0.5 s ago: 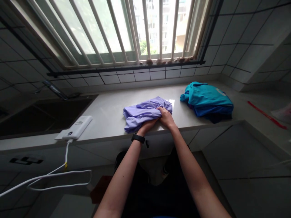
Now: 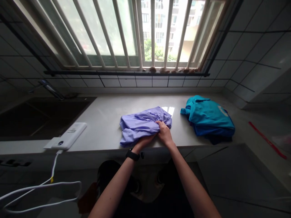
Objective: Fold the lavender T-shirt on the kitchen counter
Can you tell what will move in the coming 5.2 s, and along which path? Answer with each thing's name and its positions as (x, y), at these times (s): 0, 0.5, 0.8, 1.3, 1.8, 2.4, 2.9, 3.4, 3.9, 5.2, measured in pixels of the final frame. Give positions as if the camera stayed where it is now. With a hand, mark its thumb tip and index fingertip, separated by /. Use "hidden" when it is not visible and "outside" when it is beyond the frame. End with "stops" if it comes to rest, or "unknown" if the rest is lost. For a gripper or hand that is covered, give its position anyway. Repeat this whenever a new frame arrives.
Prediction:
lavender T-shirt: (145, 125) (144, 125) (144, 124) (145, 121) (134, 130) (141, 117) (148, 122) (136, 136) (142, 132) (115, 134)
left hand: (156, 134)/(157, 128) (157, 136)/(157, 128) (153, 133)/(158, 128) (138, 135)/(137, 123) (121, 118)/(120, 119) (112, 105)/(117, 102) (139, 131)/(141, 123) (119, 108)/(121, 111) (114, 107)/(118, 108) (93, 75)/(94, 80)
right hand: (159, 130)/(154, 123) (159, 131)/(154, 124) (158, 131)/(154, 124) (158, 129)/(155, 125) (158, 127)/(151, 125) (169, 115)/(166, 105) (157, 130)/(155, 130) (149, 137)/(151, 131) (170, 116)/(165, 117) (147, 117)/(147, 123)

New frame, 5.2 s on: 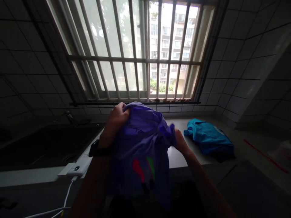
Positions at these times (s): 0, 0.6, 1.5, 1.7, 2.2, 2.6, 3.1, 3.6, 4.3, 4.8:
lavender T-shirt: (141, 151) (148, 159) (149, 156) (148, 161) (147, 156) (150, 158) (149, 162) (151, 158) stops
left hand: (130, 109)/(129, 112) (153, 120)/(149, 122) (130, 117)/(129, 119) (138, 124)/(137, 125) (130, 127)/(129, 129) (131, 134)/(129, 130) (141, 145)/(142, 143) (117, 157)/(115, 153) (143, 142)/(142, 138) (143, 142)/(142, 137)
right hand: (164, 136)/(164, 142) (169, 149)/(167, 150) (185, 126)/(182, 123) (168, 136)/(167, 131) (175, 134)/(175, 133) (184, 136)/(183, 138) (160, 144)/(158, 140) (166, 139)/(164, 136) (167, 138)/(170, 133) (167, 137)/(164, 135)

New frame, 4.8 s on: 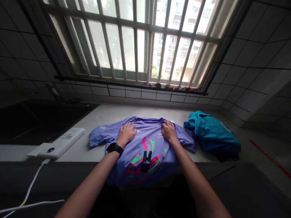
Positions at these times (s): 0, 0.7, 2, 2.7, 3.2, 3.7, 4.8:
lavender T-shirt: (145, 148) (144, 146) (146, 147) (147, 152) (146, 151) (148, 154) (145, 157)
left hand: (135, 129)/(135, 124) (135, 129)/(135, 124) (135, 129)/(135, 124) (135, 129)/(135, 125) (141, 167)/(140, 165) (127, 166)/(126, 161) (101, 170)/(101, 168)
right hand: (163, 127)/(160, 124) (162, 126)/(161, 122) (159, 187)/(155, 188) (170, 183)/(169, 177) (175, 160)/(170, 158) (181, 173)/(179, 173) (187, 169)/(182, 165)

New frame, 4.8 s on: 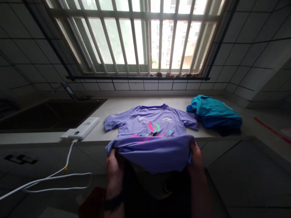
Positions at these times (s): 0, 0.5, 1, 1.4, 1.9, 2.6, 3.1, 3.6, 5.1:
lavender T-shirt: (152, 134) (152, 134) (152, 135) (149, 143) (147, 136) (151, 134) (150, 134) (152, 134) (149, 132)
left hand: (117, 146)/(117, 145) (107, 152)/(108, 152) (114, 150)/(113, 152) (119, 146)/(115, 143) (116, 149)/(113, 150) (137, 115)/(134, 114) (135, 114)/(131, 114) (135, 115)/(131, 114) (132, 112)/(123, 108)
right hand: (189, 140)/(186, 140) (196, 144)/(196, 141) (198, 144)/(200, 142) (184, 136)/(188, 132) (165, 113)/(166, 110) (170, 109)/(168, 108) (167, 112)/(167, 109) (164, 113)/(163, 110) (166, 111)/(162, 111)

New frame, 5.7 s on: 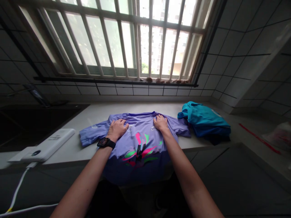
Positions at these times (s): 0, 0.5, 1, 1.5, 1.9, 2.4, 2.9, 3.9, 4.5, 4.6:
right hand: (155, 119)/(155, 116) (153, 121)/(152, 117) (175, 118)/(172, 117) (177, 125)/(177, 125) (180, 117)/(180, 117) (168, 121)/(172, 119) (177, 119)/(181, 113) (177, 123)/(179, 121) (180, 123)/(180, 123) (180, 122)/(179, 121)

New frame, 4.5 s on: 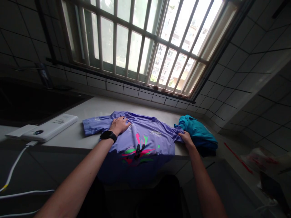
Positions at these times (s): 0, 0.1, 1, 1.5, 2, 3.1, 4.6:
left hand: (129, 122)/(127, 120) (129, 122)/(127, 120) (129, 122)/(127, 120) (129, 122)/(127, 120) (129, 122)/(128, 120) (129, 123)/(128, 121) (95, 110)/(93, 109)
right hand: (177, 132)/(177, 132) (177, 131)/(176, 131) (161, 132)/(160, 128) (163, 127)/(161, 125) (157, 130)/(157, 130) (156, 129)/(155, 126) (154, 129)/(152, 126)

